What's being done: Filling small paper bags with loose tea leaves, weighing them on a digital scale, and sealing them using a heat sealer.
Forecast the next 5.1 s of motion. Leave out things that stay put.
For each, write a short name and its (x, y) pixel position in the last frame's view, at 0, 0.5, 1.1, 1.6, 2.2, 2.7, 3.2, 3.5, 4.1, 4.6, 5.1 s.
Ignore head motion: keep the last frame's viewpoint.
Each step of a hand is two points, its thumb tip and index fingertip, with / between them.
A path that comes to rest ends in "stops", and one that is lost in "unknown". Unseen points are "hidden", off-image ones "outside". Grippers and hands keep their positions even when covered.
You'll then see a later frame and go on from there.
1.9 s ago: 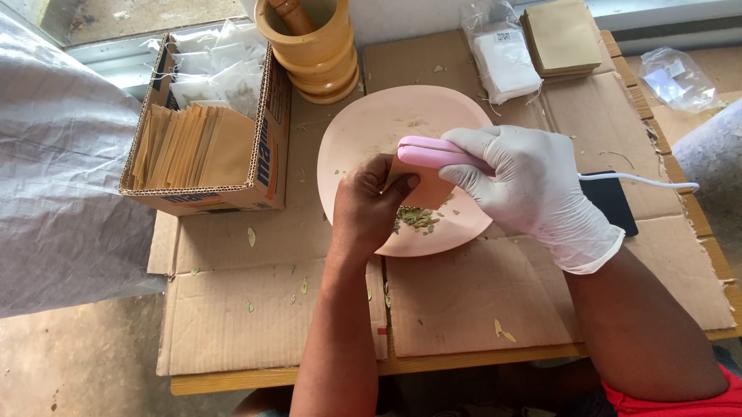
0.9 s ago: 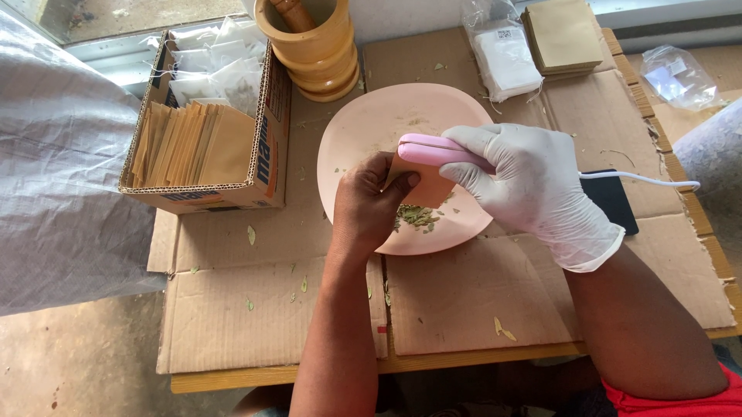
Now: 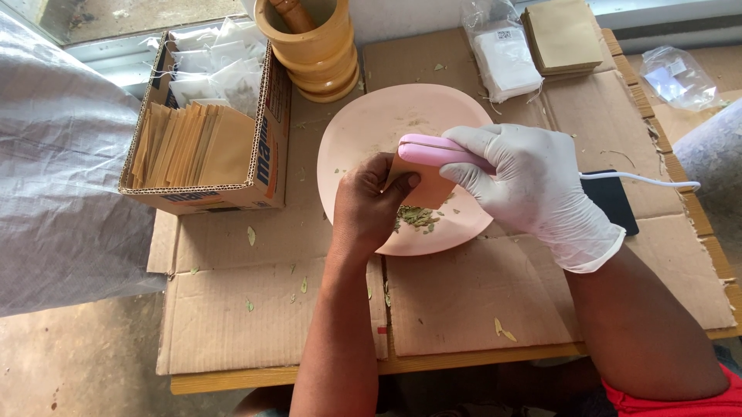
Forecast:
pink heat sealer: (470, 155) (470, 155) (470, 155) (470, 155) (470, 156) (470, 156) (469, 156) (470, 155) (470, 156) (470, 156) (490, 125)
right hand: (448, 163)/(446, 136) (449, 163)/(447, 138) (449, 161)/(446, 137) (448, 165)/(446, 138) (450, 162)/(446, 136) (449, 162)/(447, 136) (448, 168)/(445, 140) (448, 165)/(443, 141) (445, 166)/(443, 139) (449, 165)/(444, 138) (468, 136)/(479, 101)

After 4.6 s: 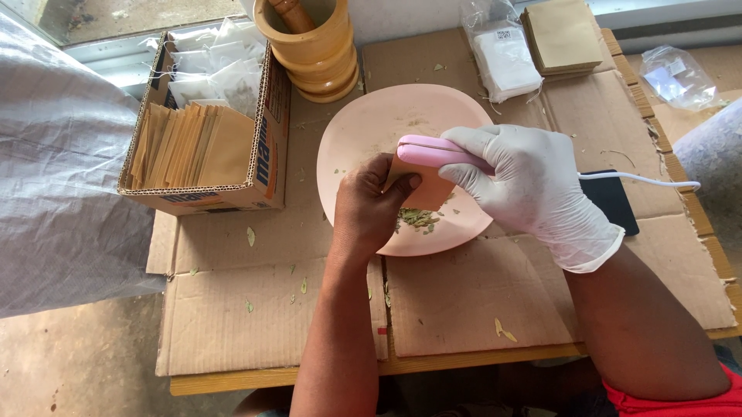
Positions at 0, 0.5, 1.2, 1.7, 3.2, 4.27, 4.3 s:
pink heat sealer: (470, 156) (490, 125) (598, 125) (594, 135) (611, 135) stops
brown paper envelope: (424, 182) (422, 174) (407, 160) (404, 151) (417, 172) (225, 128) (228, 129)
left hand: (416, 177)/(416, 164) (408, 178)/(411, 166) (399, 165)/(396, 147) (394, 159)/(391, 142) (375, 167)/(381, 127) (185, 147)/(168, 131) (187, 148)/(170, 131)
right hand: (449, 165)/(444, 138) (468, 136)/(478, 101) (583, 138)/(599, 139) (543, 116)/(537, 82) (436, 161)/(429, 139) (409, 180)/(402, 155) (409, 180)/(402, 155)

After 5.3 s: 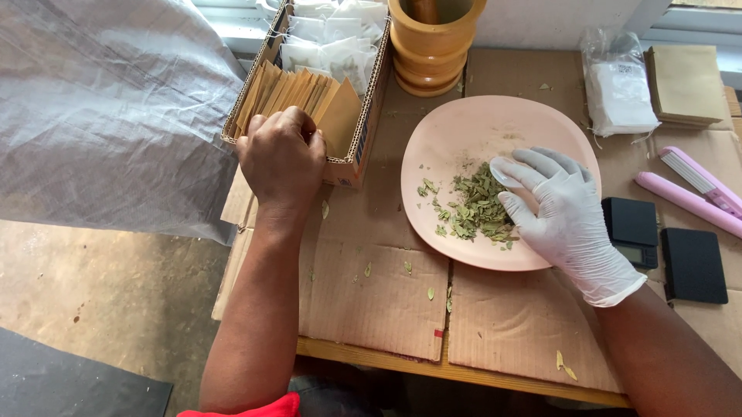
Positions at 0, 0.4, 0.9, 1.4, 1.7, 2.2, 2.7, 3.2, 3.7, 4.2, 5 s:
white filled tea bag: hidden hidden hidden hidden hidden hidden hidden hidden hidden (358, 27) (516, 222)
left hand: (318, 137)/(309, 132) (316, 137)/(310, 136) (314, 136)/(307, 136) (315, 136)/(308, 137) (316, 136)/(309, 136) (322, 50)/(320, 48) (325, 44)/(340, 39) (344, 66)/(341, 43) (344, 63)/(345, 50) (349, 9)/outside (534, 218)/(527, 198)
right hand: (501, 194)/(499, 165) (502, 194)/(498, 165) (506, 194)/(501, 163) (507, 194)/(503, 164) (507, 194)/(503, 166) (514, 191)/(504, 159) (513, 188)/(509, 155) (517, 188)/(514, 158) (517, 188)/(514, 160) (521, 192)/(516, 162) (516, 224)/(532, 166)

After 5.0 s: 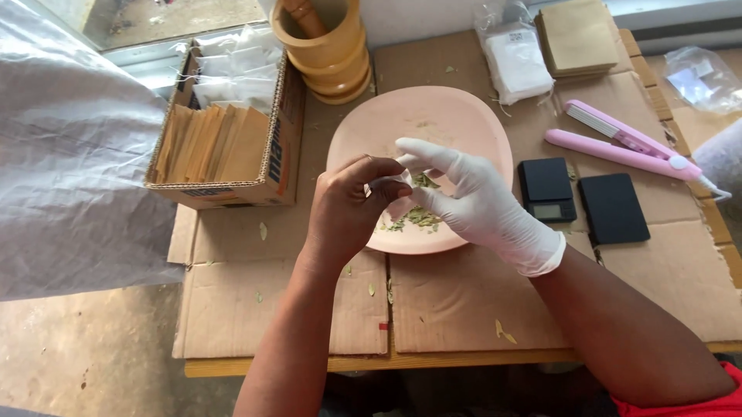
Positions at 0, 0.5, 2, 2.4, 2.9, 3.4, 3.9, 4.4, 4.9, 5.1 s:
white filled tea bag: (398, 195) (400, 188) (410, 184) (411, 180) (418, 183) (432, 189) (421, 184) stops
left hand: (414, 187)/(403, 171) (397, 183)/(384, 161) (407, 183)/(397, 164) (400, 176)/(394, 167) (405, 180)/(399, 171) (419, 187)/(411, 179) (408, 181)/(401, 173) stops
right hand: (400, 197)/(393, 141) (406, 184)/(404, 147) (417, 174)/(418, 151) (512, 185)/(505, 166) (561, 218)/(561, 198) (562, 216)/(560, 203) (561, 217)/(560, 201) (549, 215)/(553, 175) (542, 217)/(560, 171) (541, 216)/(551, 175)

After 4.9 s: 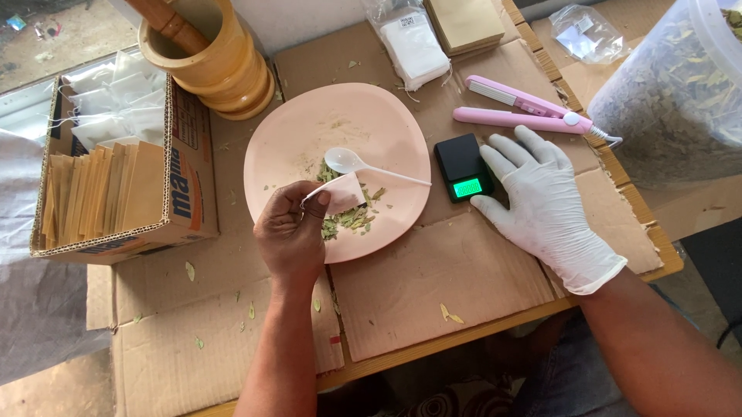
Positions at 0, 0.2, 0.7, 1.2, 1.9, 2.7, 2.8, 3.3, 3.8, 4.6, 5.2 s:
white filled tea bag: (341, 193) (341, 194) (342, 194) (342, 193) (341, 195) (358, 198) (367, 188) (461, 136) (456, 138) stops
left hand: (328, 193)/(318, 186) (327, 192)/(318, 187) (327, 193)/(318, 187) (327, 193)/(318, 187) (328, 193)/(318, 187) (345, 196)/(335, 187) (343, 197)/(331, 180) (325, 190)/(316, 178) stops
right hand: (474, 199)/(482, 150) (473, 198)/(474, 155) (471, 194)/(473, 150) (470, 191)/(473, 147) (469, 191)/(472, 148) (363, 191)/(359, 186) (368, 184)/(365, 174) (472, 132)/(473, 118) (468, 134)/(468, 118) (489, 105)/(468, 89) (477, 106)/(473, 91)

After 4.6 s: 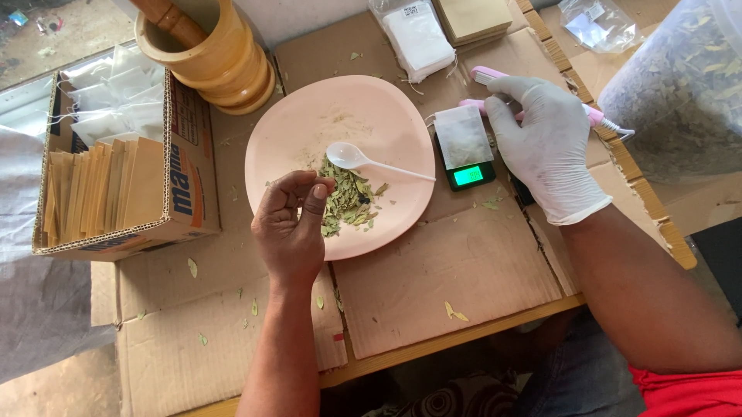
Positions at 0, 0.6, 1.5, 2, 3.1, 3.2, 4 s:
white filled tea bag: (463, 137) (463, 137) (463, 137) (463, 137) (460, 138) (460, 138) (373, 189)
left hand: (320, 188)/(314, 178) (322, 189)/(317, 178) (322, 189)/(317, 179) (323, 189)/(318, 178) (325, 188)/(319, 177) (324, 188)/(318, 177) (373, 204)/(345, 163)
right hand: (496, 97)/(474, 80) (484, 99)/(480, 82) (498, 105)/(487, 94) (499, 105)/(487, 92) (472, 118)/(476, 112) (476, 114)/(477, 108) (395, 184)/(397, 144)

